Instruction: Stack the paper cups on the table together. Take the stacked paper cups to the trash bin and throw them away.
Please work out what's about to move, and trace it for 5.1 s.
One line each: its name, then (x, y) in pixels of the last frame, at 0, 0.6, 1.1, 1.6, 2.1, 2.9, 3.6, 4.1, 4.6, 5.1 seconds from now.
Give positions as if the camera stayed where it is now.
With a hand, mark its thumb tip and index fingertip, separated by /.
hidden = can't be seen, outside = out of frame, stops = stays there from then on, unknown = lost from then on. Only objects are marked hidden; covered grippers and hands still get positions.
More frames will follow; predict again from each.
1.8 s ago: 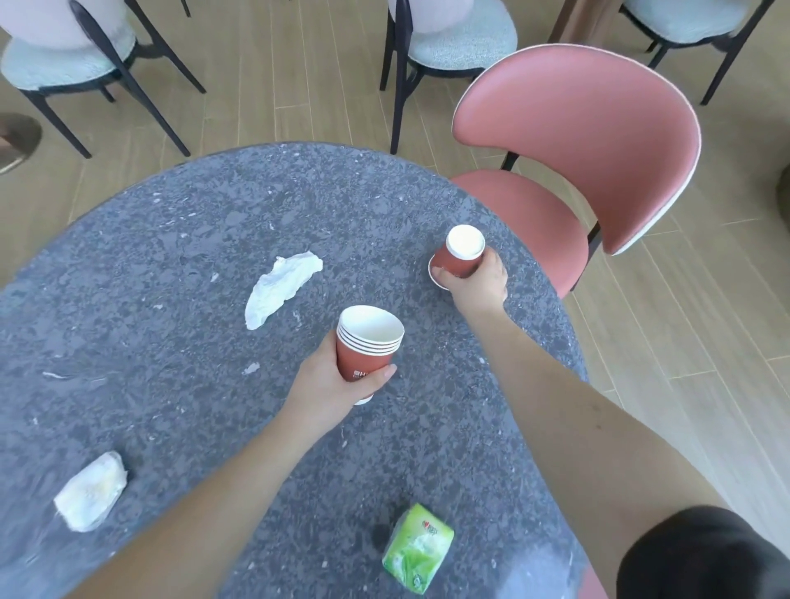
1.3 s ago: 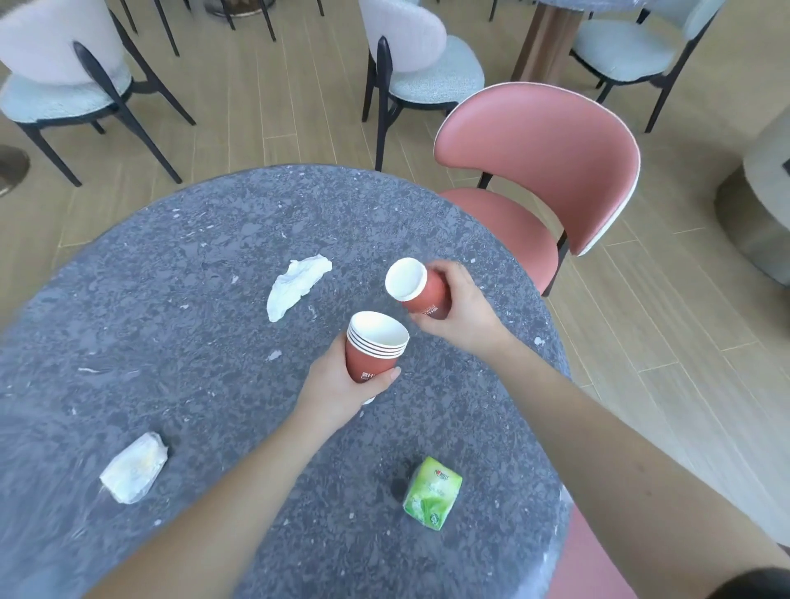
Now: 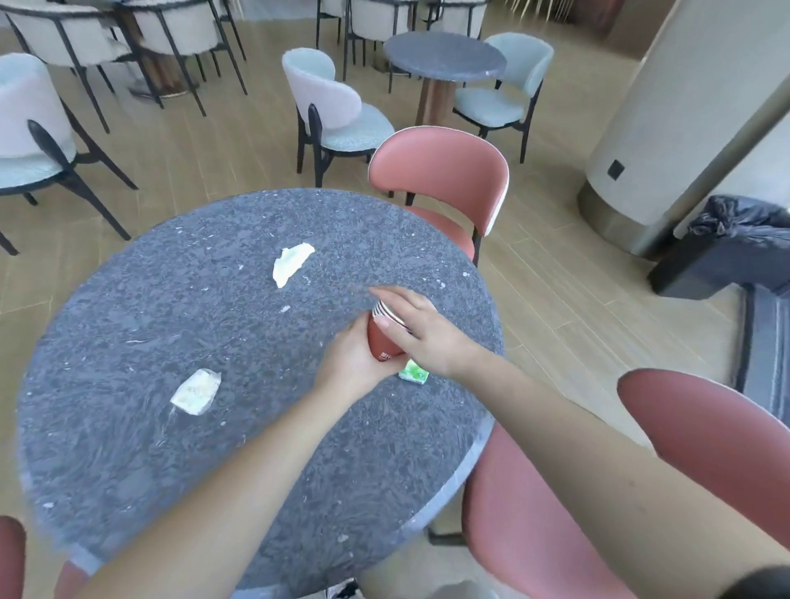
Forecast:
stack of red paper cups: (385, 335) (655, 400) outside (665, 397) (417, 436) outside hidden hidden hidden hidden
left hand: (408, 356)/(380, 328) (692, 440)/(639, 391) outside (693, 436)/(650, 392) (455, 464)/(411, 432) outside unknown
right hand: (380, 319)/(372, 290) (747, 386)/(704, 366) outside outside/(755, 378) (539, 428)/(497, 386) outside unknown

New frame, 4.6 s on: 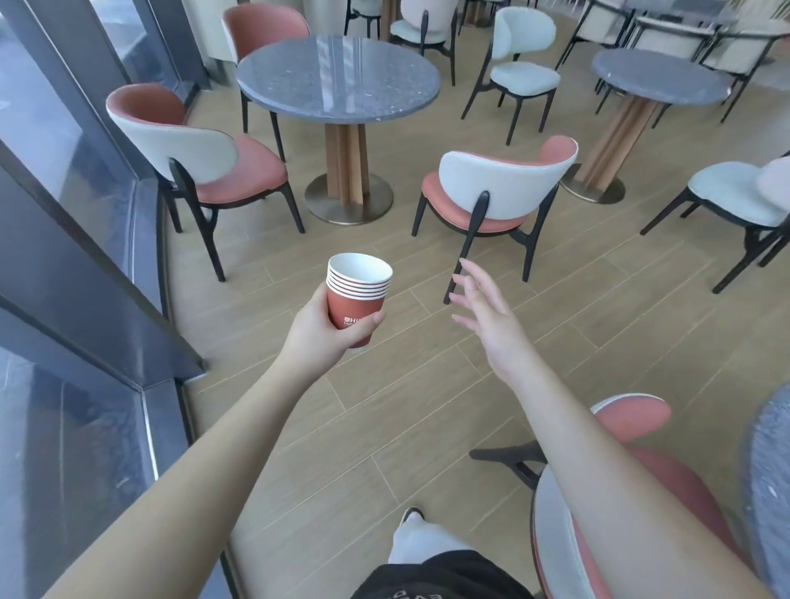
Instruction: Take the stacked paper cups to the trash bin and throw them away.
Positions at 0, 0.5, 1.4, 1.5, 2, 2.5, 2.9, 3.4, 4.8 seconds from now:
stack of red paper cups: (357, 293) (388, 209) (539, 115) (562, 121) (709, 145) (785, 146) outside outside outside
left hand: (382, 315)/(358, 287) (404, 222)/(386, 208) (540, 127)/(544, 116) (564, 131)/(567, 124) (708, 160)/(713, 144) (788, 154)/(787, 154) outside outside outside
right hand: (466, 277)/(458, 256) (468, 200)/(463, 191) (587, 132)/(600, 131) (611, 133)/(625, 136) (759, 154)/(775, 157) outside outside outside outside

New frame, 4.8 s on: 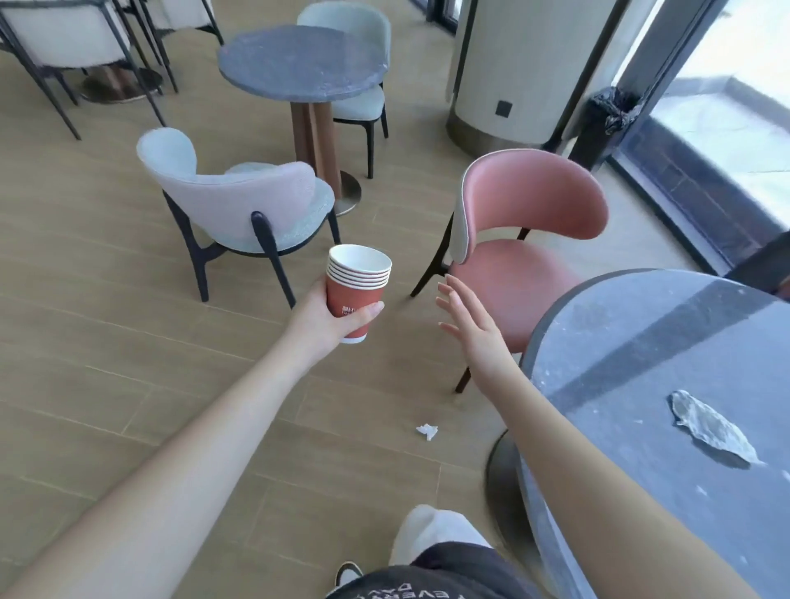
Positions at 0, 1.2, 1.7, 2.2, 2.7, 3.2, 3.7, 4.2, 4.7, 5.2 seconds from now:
stack of red paper cups: (357, 287) (348, 87) (379, 34) (433, 20) (477, 21) (539, 18) (623, 50) (689, 72) (736, 98) (783, 144)
left hand: (381, 306)/(358, 282) (362, 97)/(352, 89) (388, 42)/(382, 40) (440, 26)/(435, 26) (479, 28)/(481, 24) (535, 27)/(541, 19) (613, 57)/(620, 53) (679, 72)/(690, 79) (721, 99)/(737, 102) (768, 137)/(783, 154)
right hand: (450, 293)/(446, 275) (397, 91)/(399, 87) (415, 57)/(422, 54) (462, 34)/(469, 34) (501, 30)/(511, 31) (544, 43)/(555, 42) (621, 55)/(633, 65) (672, 90)/(686, 96) (715, 105)/(726, 115) (752, 164)/(764, 175)

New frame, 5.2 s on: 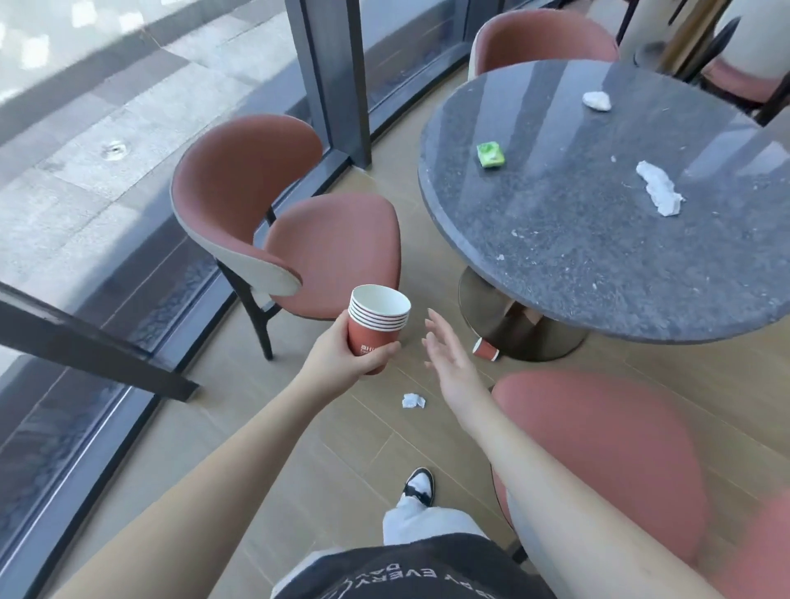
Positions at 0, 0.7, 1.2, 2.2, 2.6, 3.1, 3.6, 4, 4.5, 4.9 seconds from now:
stack of red paper cups: (375, 322) (362, 278) (394, 288) (434, 317) (437, 324) (438, 328) (434, 329) (431, 326) (428, 323) (432, 320)
red paper cup: (485, 351) (485, 351) (485, 351) (477, 347) (480, 347) (488, 350) (491, 348) (469, 325) (444, 310) (443, 314)
left hand: (399, 345)/(379, 314) (372, 296)/(364, 271) (398, 306)/(396, 284) (434, 332)/(432, 313) (435, 337)/(436, 318) (435, 342)/(437, 322) (431, 342)/(433, 323) (429, 340)/(428, 323) (429, 335)/(425, 320) (432, 333)/(428, 319)
right hand: (429, 335)/(428, 310) (419, 305)/(425, 290) (441, 318)/(447, 309) (466, 349)/(470, 337) (467, 354)/(473, 347) (477, 359)/(475, 354) (480, 353)/(480, 352) (465, 319)/(464, 327) (445, 305)/(442, 310) (443, 305)/(439, 311)

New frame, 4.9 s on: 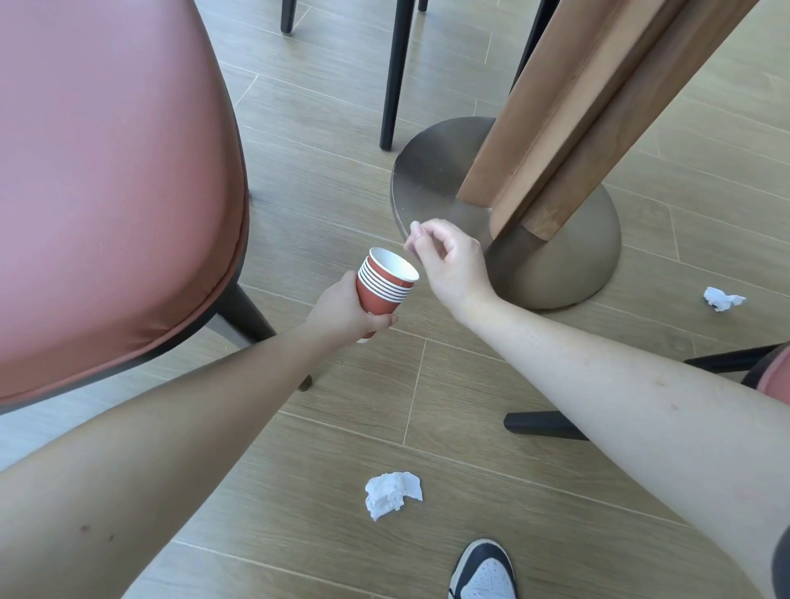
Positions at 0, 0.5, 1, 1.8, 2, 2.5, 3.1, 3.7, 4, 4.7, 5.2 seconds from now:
stack of red paper cups: (383, 284) (410, 313) (463, 339) outside hidden hidden hidden hidden hidden hidden hidden
left hand: (396, 318)/(369, 285) (419, 341)/(399, 298) (508, 357)/(460, 264) unknown
right hand: (415, 227)/(407, 250) (408, 268)/(388, 261) (544, 135)/(468, 147) unknown

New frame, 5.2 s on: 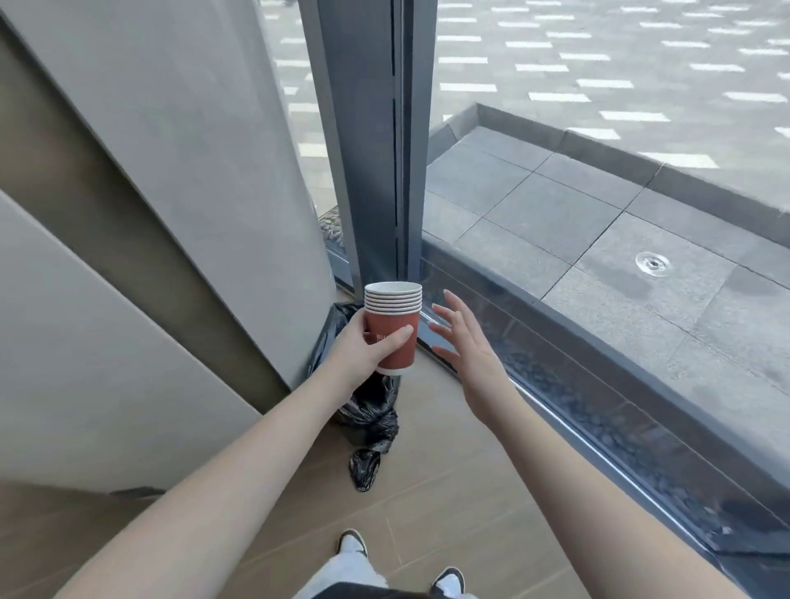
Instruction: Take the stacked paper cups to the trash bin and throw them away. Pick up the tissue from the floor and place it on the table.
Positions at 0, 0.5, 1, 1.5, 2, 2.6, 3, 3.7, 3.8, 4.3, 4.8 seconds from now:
stack of red paper cups: (393, 325) (350, 317) (352, 328) (376, 366) (376, 366) (376, 366) (376, 366) hidden hidden hidden hidden
left hand: (413, 328)/(394, 307) (340, 298)/(327, 287) (347, 303)/(332, 291) (345, 298)/(333, 295) (342, 304)/(331, 301) (361, 276)/(373, 279) (375, 273)/(387, 268) (453, 313)/(474, 299) (477, 334)/(501, 318) outside/(715, 592) outside
right hand: (450, 308)/(441, 288) (380, 272)/(380, 265) (384, 276)/(384, 272) (398, 278)/(395, 276) (400, 285)/(399, 295) (424, 280)/(411, 276) (435, 287)/(432, 281) (517, 362)/(526, 347) (542, 394)/(554, 378) outside outside

